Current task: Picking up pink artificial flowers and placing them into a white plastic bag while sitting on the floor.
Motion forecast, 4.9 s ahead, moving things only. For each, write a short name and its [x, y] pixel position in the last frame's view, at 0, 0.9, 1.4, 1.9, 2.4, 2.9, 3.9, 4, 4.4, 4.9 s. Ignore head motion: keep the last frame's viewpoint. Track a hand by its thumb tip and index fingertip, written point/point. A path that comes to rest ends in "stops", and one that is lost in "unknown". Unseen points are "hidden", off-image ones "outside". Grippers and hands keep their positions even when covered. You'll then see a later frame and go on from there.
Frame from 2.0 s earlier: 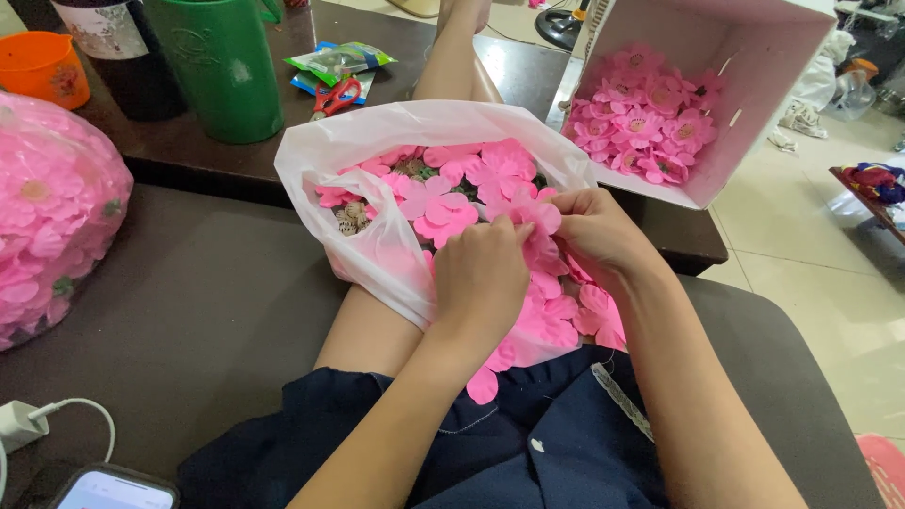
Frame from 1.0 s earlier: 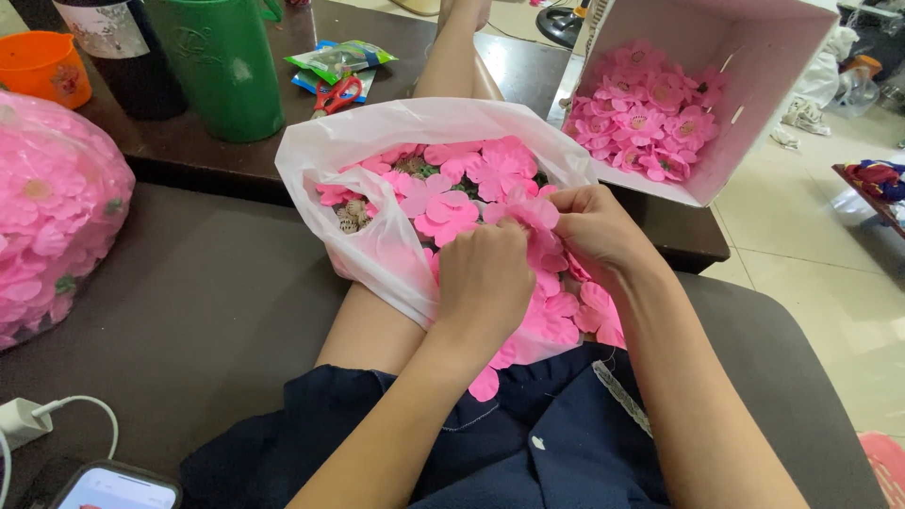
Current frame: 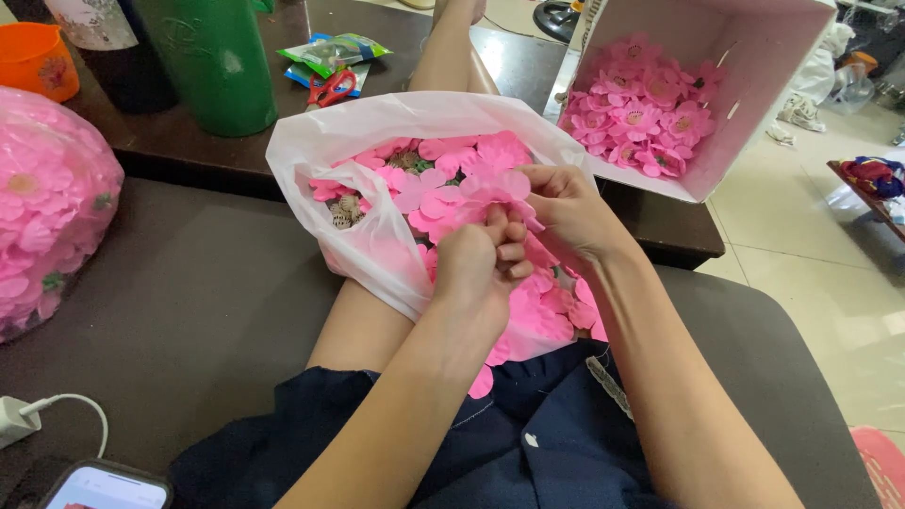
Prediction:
layered pink artificial flower: [495, 197] [537, 204] [518, 209] [518, 184] [569, 182] [529, 220] [521, 206] [522, 205] [524, 205] [515, 207]
left hand: [495, 200]/[523, 215] [495, 232]/[508, 229] [501, 233]/[505, 237] [515, 194]/[532, 223] [484, 184]/[499, 205] [491, 193]/[501, 204] [500, 204]/[518, 199] [505, 211]/[511, 195] [506, 213]/[510, 206] [511, 217]/[513, 219]
right hand: [499, 202]/[502, 198] [538, 191]/[534, 198] [521, 210]/[515, 213] [545, 178]/[545, 194] [565, 175]/[574, 189] [522, 222]/[528, 227] [531, 203]/[525, 192] [536, 201]/[529, 191] [538, 199]/[530, 190] [530, 206]/[522, 198]

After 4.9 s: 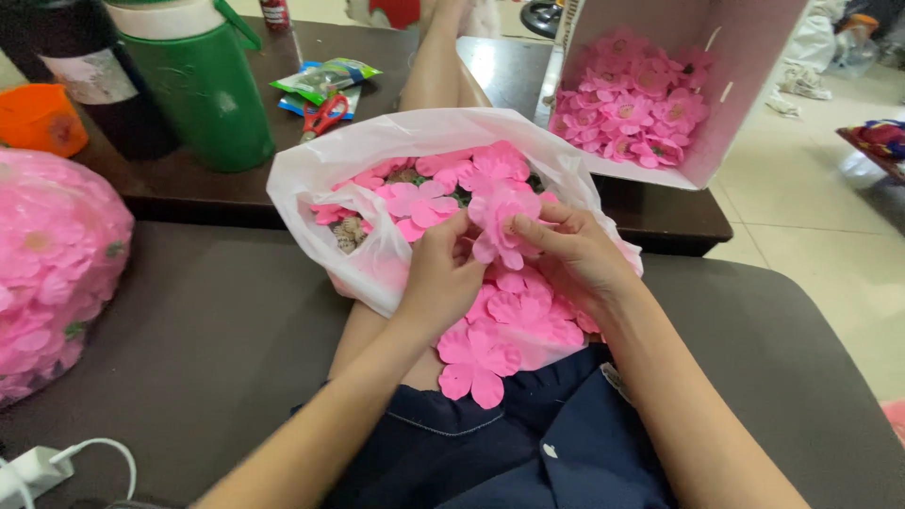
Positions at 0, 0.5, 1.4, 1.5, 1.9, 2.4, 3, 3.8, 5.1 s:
layered pink artificial flower: [505, 223] [495, 245] [491, 242] [489, 242] [489, 242] [481, 247] [488, 238] [486, 238] [467, 245]
left hand: [500, 235]/[503, 235] [463, 247]/[476, 267] [459, 248]/[467, 267] [457, 245]/[464, 266] [459, 249]/[462, 269] [463, 253]/[459, 272] [466, 241]/[475, 254] [458, 246]/[467, 253] [436, 262]/[445, 263]
right hand: [520, 221]/[512, 213] [513, 251]/[506, 231] [501, 248]/[498, 230] [499, 248]/[496, 230] [500, 249]/[496, 231] [489, 254]/[489, 239] [500, 244]/[501, 236] [502, 245]/[492, 229] [485, 250]/[478, 238]

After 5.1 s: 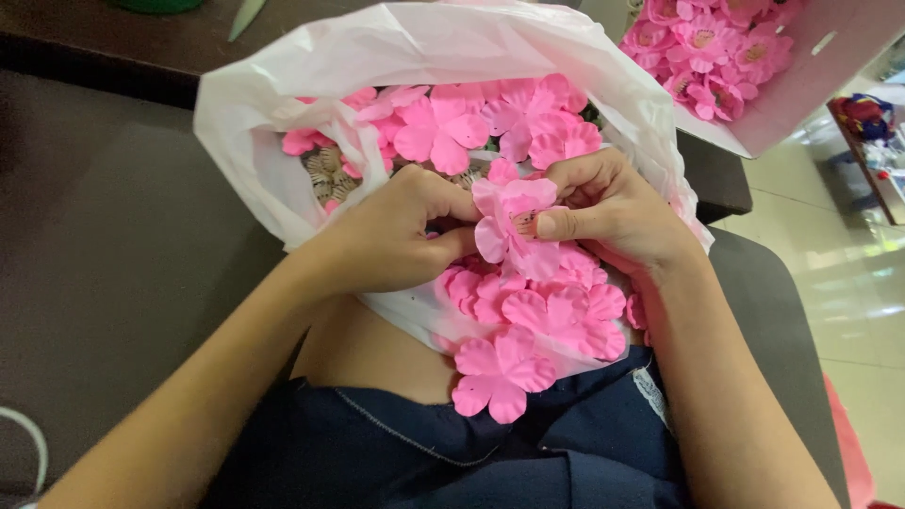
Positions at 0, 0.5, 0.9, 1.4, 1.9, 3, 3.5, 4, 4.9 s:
layered pink artificial flower: [518, 223] [511, 225] [516, 226] [569, 223] [596, 191] [665, 183] [697, 207] outside hidden
left hand: [469, 246]/[481, 249] [466, 239]/[476, 261] [480, 237]/[502, 242] [527, 227]/[540, 242] [586, 198]/[587, 232] [615, 164]/[615, 182] [600, 183]/[597, 202] [545, 152]/[556, 164] [465, 230]/[464, 208]
right hand: [539, 231]/[531, 210] [529, 229]/[536, 216] [535, 224]/[541, 218] [585, 228]/[596, 190] [601, 199]/[607, 194] [828, 138]/[707, 157] [698, 202]/[681, 212] outside/[799, 12] [552, 184]/[545, 154]

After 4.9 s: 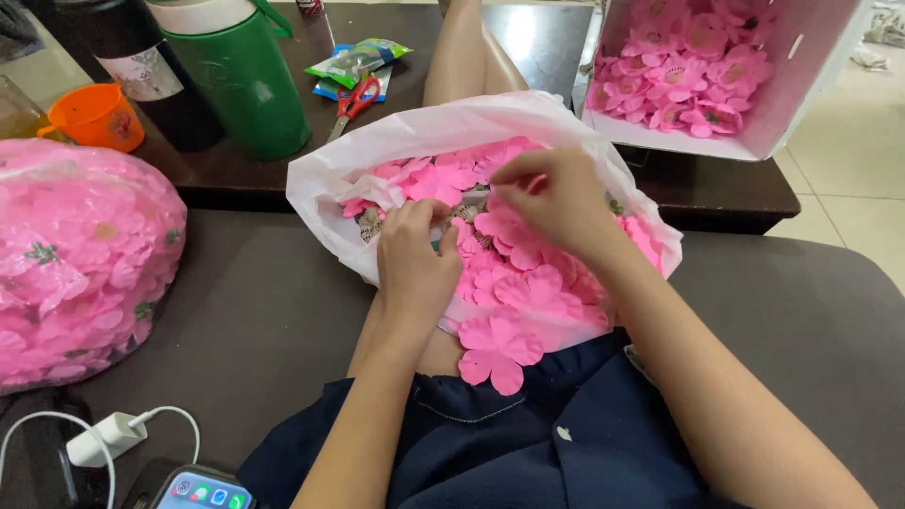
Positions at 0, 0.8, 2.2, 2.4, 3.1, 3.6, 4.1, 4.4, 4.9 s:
white plastic bag of pink petals: [481, 219] [481, 219] [481, 219] [481, 219] [481, 219] [481, 219] [500, 213] [488, 204] [468, 215]
flat pink petal piece: [682, 297] [682, 297] [682, 297] [682, 297] [682, 297] [704, 271] [610, 220] [544, 184] [544, 184]
small beige flower stamen: hidden [505, 165] [539, 168] [529, 174] [493, 177] [486, 166] [436, 110] [409, 91] [496, 105]
left hand: [454, 233]/[449, 218] [480, 180]/[483, 168] [483, 167]/[460, 127] [511, 181]/[500, 162] [493, 182]/[492, 193] [484, 176]/[484, 189] [428, 124]/[435, 146] [399, 110]/[406, 82] [409, 127]/[421, 134]
right hand: [505, 195]/[496, 177] [508, 167]/[517, 167] [552, 160]/[546, 168] [536, 163]/[539, 169] [695, 210]/[695, 202] [670, 292]/[684, 272] [524, 161]/[511, 149] [544, 94]/[510, 41] [487, 119]/[474, 101]

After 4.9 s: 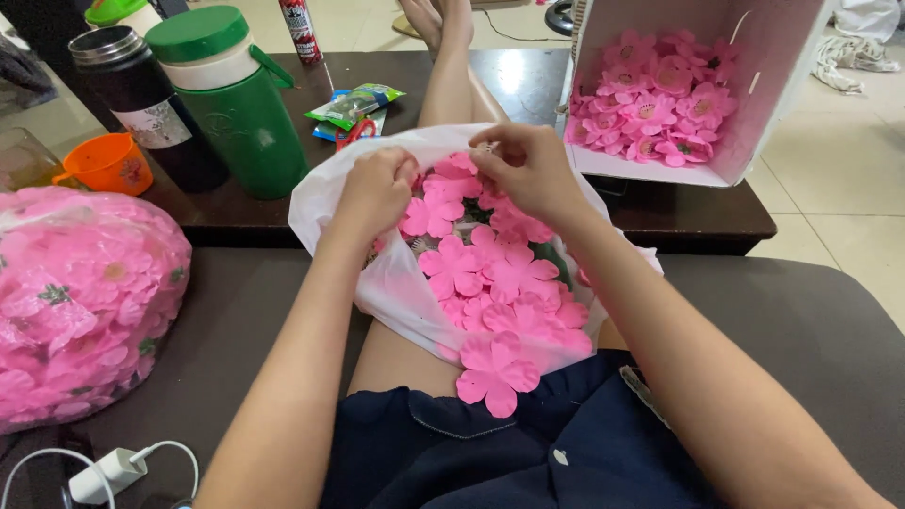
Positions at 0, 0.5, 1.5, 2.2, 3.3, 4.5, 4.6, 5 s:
white plastic bag of pink petals: [464, 247] [469, 234] [482, 242] [474, 248] stops
small beige flower stamen: [488, 147] hidden hidden hidden hidden [487, 207] [485, 207] [495, 206]
left hand: [408, 167]/[419, 173] [430, 163]/[440, 129] [418, 173]/[414, 160] [418, 166]/[423, 164] [430, 184]/[414, 176] [464, 206]/[457, 230] [464, 205]/[459, 232] [474, 204]/[472, 210]
right hand: [479, 159]/[467, 144] [506, 141]/[503, 138] [485, 195]/[480, 197] [493, 187]/[488, 194] [493, 194]/[488, 197] [487, 206]/[485, 204] [487, 209]/[485, 207] [503, 208]/[494, 201]

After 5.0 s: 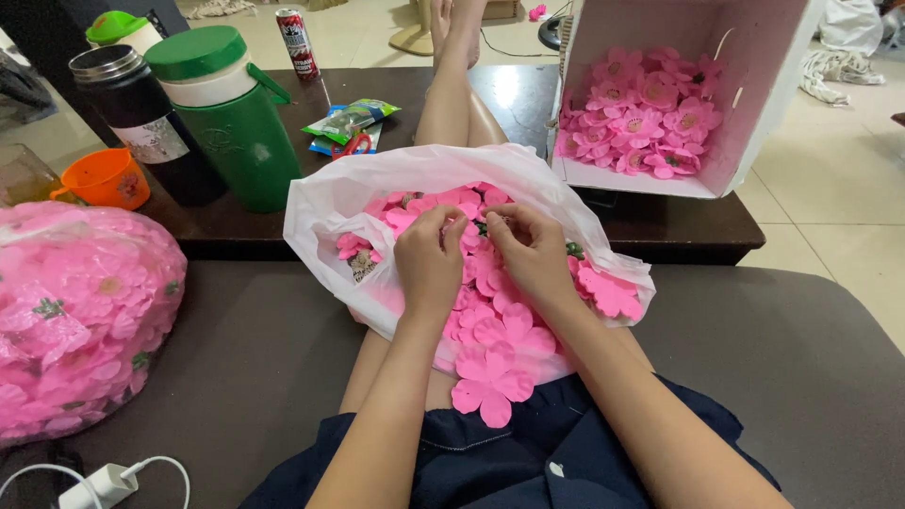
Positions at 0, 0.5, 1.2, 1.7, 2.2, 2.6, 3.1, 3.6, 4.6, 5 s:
small beige flower stamen: [485, 216] [482, 217] [492, 219] [490, 222] [492, 223] [494, 220] [493, 219] [489, 219] [475, 235] [483, 230]
left hand: [465, 215]/[463, 221] [462, 205]/[456, 214] [476, 212]/[474, 212] [481, 219]/[474, 213] [481, 226]/[488, 226] [475, 217]/[480, 222] [476, 220]/[476, 222] [476, 220]/[472, 218] [465, 210]/[476, 219] [473, 215]/[491, 224]
right hand: [493, 218]/[484, 212] [488, 215]/[482, 206] [482, 228]/[484, 205] [486, 230]/[483, 211] [488, 229]/[484, 215] [487, 230]/[487, 205] [489, 229]/[489, 208] [480, 227]/[487, 211] [470, 244]/[474, 227] [472, 236]/[488, 223]

